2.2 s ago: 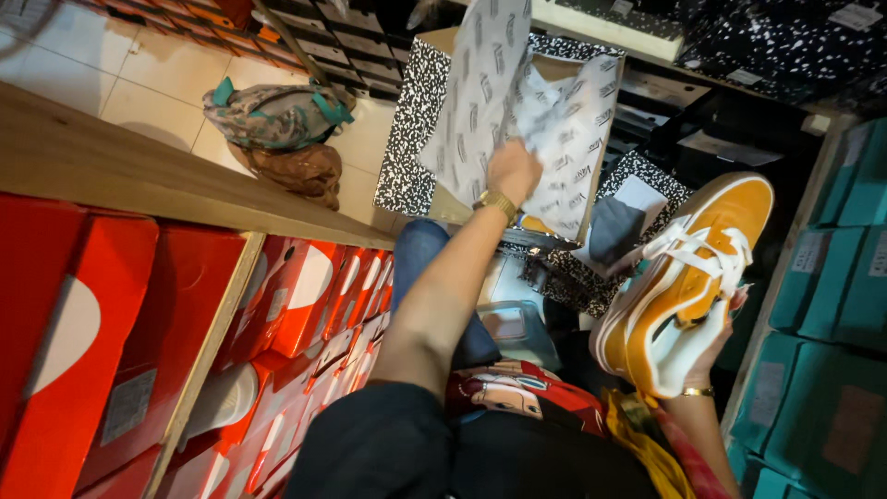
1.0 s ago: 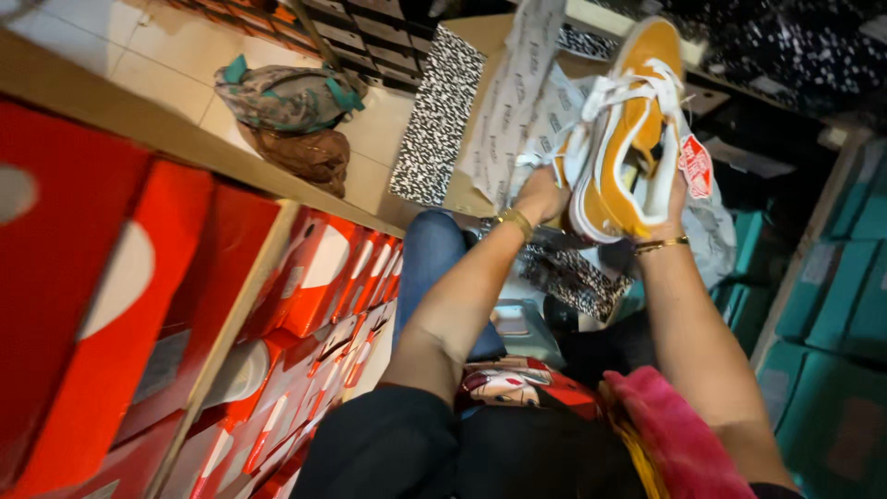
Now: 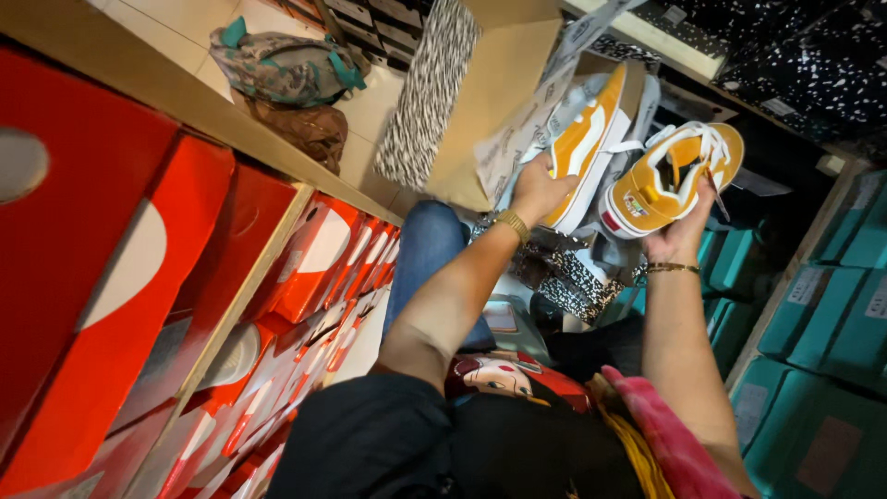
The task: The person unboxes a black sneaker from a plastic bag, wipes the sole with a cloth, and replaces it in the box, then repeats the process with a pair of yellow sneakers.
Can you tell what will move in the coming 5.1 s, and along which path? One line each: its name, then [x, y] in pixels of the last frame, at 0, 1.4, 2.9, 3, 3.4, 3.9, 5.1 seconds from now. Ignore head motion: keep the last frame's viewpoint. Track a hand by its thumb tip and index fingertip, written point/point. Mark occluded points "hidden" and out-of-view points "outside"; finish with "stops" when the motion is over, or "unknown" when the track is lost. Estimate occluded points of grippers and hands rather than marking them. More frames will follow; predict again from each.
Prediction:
yellow sneaker with red tag: [672, 177] [684, 159] [711, 223] [690, 230] [765, 215] [685, 135] [589, 154]
yellow sneaker with colorful spare laces: [589, 146] [575, 158] [457, 279] [469, 263] [519, 274] [473, 247] [449, 251]
left hand: [588, 184]/[569, 166] [703, 71]/[650, 42] [506, 175]/[489, 143] [537, 174]/[522, 153] [620, 203]/[620, 208] [539, 169]/[526, 172] [489, 187]/[482, 157]
right hand: [709, 166]/[669, 155] [681, 169]/[703, 160] [742, 286]/[703, 254] [737, 313]/[704, 345] [809, 230]/[758, 257] [742, 124]/[722, 116] [568, 170]/[650, 142]

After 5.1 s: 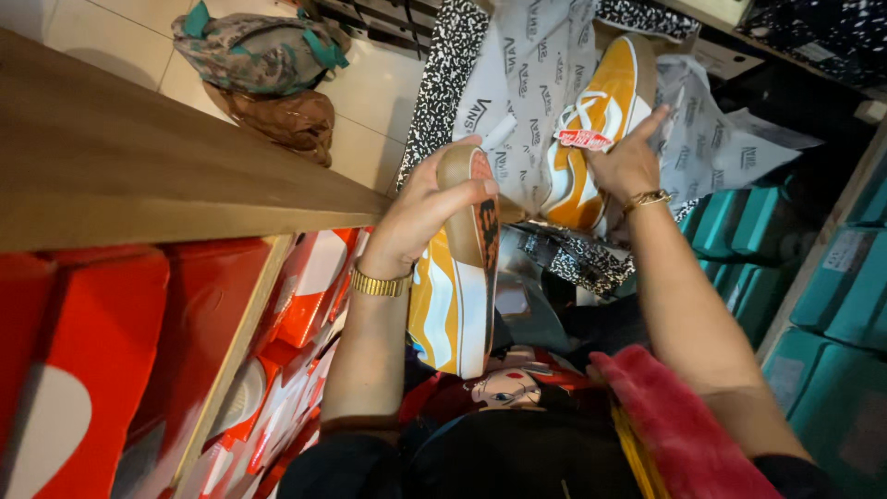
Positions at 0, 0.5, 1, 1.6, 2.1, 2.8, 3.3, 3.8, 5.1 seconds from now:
yellow sneaker with red tag: [599, 132] [587, 131] [609, 112] [656, 73] stops
yellow sneaker with colorful spare laces: [455, 263] [456, 256] [707, 197] [854, 228] [691, 129] [713, 144] [658, 140] [599, 137] [608, 151]
gray cloth: hidden hidden hidden hidden hidden hidden outside [641, 187] [787, 126]
left hand: [493, 193]/[482, 157] [493, 201]/[467, 136] unknown
right hand: [576, 152]/[666, 113] [574, 123]/[658, 69] [685, 256]/[694, 184] [871, 243]/[832, 141] outside/[852, 203] [692, 222]/[728, 222] outside [648, 241]/[646, 219] [791, 190]/[793, 150]

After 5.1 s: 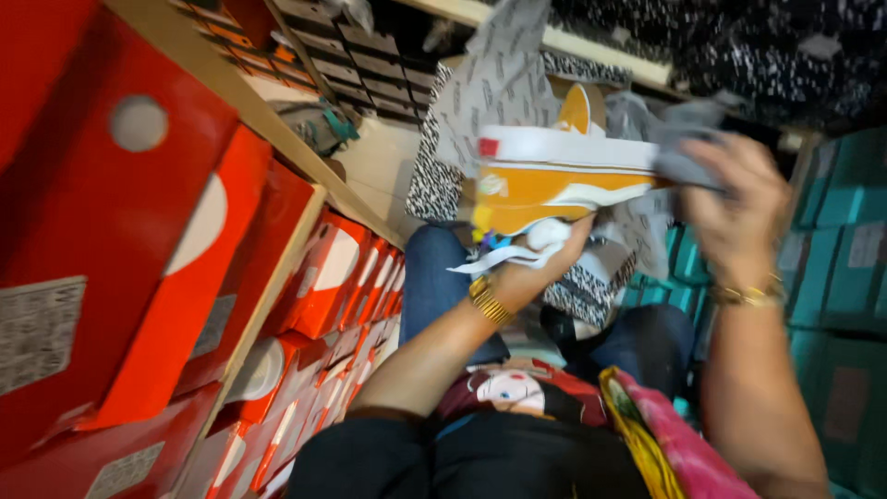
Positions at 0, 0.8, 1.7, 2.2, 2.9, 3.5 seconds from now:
yellow sneaker with colorful spare laces: [568, 177] [546, 174] [634, 126] [593, 145] [564, 175] [546, 183]
gray cloth: [689, 143] [706, 133] [790, 63] [730, 110] [584, 241] [584, 236]
left hand: [560, 216]/[581, 196] [570, 221]/[570, 202] [593, 217]/[603, 196] [563, 178]/[570, 172] [541, 173]/[555, 191] [521, 185]/[541, 203]
right hand: [705, 190]/[696, 159] [720, 181]/[703, 145] [807, 39]/[837, 17] [787, 98]/[758, 76] [575, 230]/[580, 227] [573, 231]/[584, 224]

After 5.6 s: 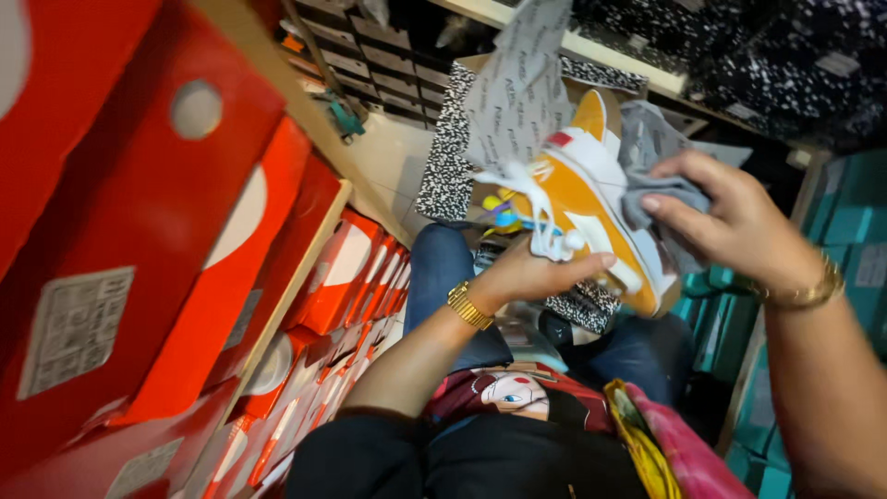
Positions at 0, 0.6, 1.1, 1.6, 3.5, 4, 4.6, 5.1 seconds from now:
yellow sneaker with colorful spare laces: [599, 215] [618, 162] [608, 209] [608, 228] [562, 131] [688, 132] [685, 216] [553, 230]
gray cloth: [665, 211] [685, 214] [676, 211] [715, 178] [645, 273] hidden hidden hidden
left hand: [610, 269]/[614, 243] [612, 254]/[580, 248] [626, 197]/[575, 233] [617, 211]/[624, 208] [489, 24]/[540, 24] [608, 173]/[597, 147] [547, 181]/[515, 127] [532, 276]/[531, 224]
right hand: [652, 208]/[653, 181] [695, 224]/[698, 206] [672, 238]/[684, 232] [726, 188]/[731, 181] [640, 280]/[648, 267] [731, 240]/[692, 232] [734, 297]/[721, 276] [661, 231]/[679, 219]

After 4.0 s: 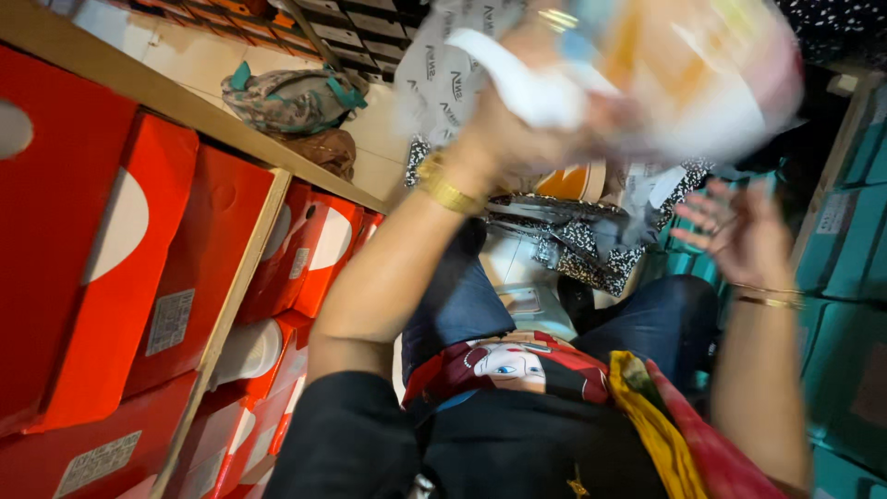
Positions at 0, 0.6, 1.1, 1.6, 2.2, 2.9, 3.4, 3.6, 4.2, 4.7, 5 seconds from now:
yellow sneaker with colorful spare laces: [679, 76] [699, 170] [547, 198] [444, 185] [420, 173] [456, 200] [570, 115] [624, 72] [568, 81] [568, 90] [561, 96]
Vans tissue paper, inner sheet: [651, 187] [651, 187] [651, 187] [666, 131] [537, 70] [573, 98] [583, 89] [589, 85] [603, 74] stops
left hand: [591, 133]/[577, 105] [530, 147]/[489, 91] [526, 249]/[526, 193] [434, 242]/[448, 227] [400, 221]/[428, 201] [442, 232]/[454, 203] [563, 181]/[559, 158] [596, 105]/[584, 111] [573, 101]/[545, 101] [577, 111]/[552, 109] [600, 95]/[546, 78]
right hand: [752, 193]/[710, 187] [755, 256]/[741, 234] [673, 188]/[694, 173] [712, 159]/[708, 169] [554, 117]/[572, 74] [540, 186]/[543, 164] [625, 152]/[601, 89] [647, 136]/[640, 75] [562, 123]/[609, 80] [575, 134]/[602, 89] [555, 133]/[586, 111]

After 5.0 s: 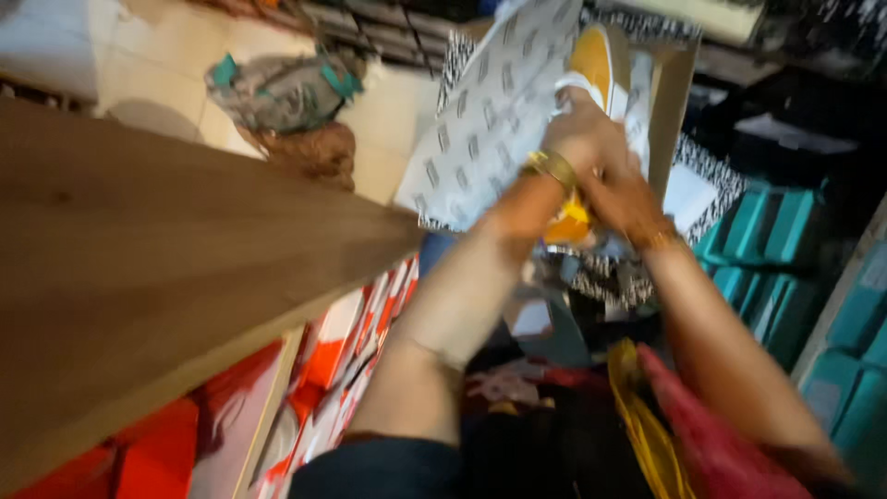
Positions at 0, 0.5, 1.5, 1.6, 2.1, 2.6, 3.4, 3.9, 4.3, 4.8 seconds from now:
Vans tissue paper, outer sheet: [492, 118] [492, 118] [492, 118] [492, 118] [492, 118] [492, 118] [492, 118] [492, 118] [499, 92] [610, 120]
Vans tissue paper, inner sheet: [638, 111] [640, 118] [660, 112] [662, 103] [651, 122] [653, 101] [650, 108] [650, 108] [650, 108] hidden
left hand: [636, 126]/[572, 93] [611, 128]/[556, 75] [630, 134]/[587, 79] [631, 141]/[599, 75] [620, 142]/[599, 82] [622, 149]/[601, 91] [591, 228]/[586, 200] [572, 214]/[565, 181] [486, 135]/[465, 130] [653, 281]/[647, 227]
right hand: [581, 164]/[616, 133] [630, 163]/[635, 137] [628, 147]/[689, 117] [626, 147]/[702, 88] [606, 202]/[671, 99] [588, 220]/[672, 123] [547, 181]/[552, 171] [556, 203]/[545, 181] [563, 237]/[560, 210] [633, 132]/[660, 79]

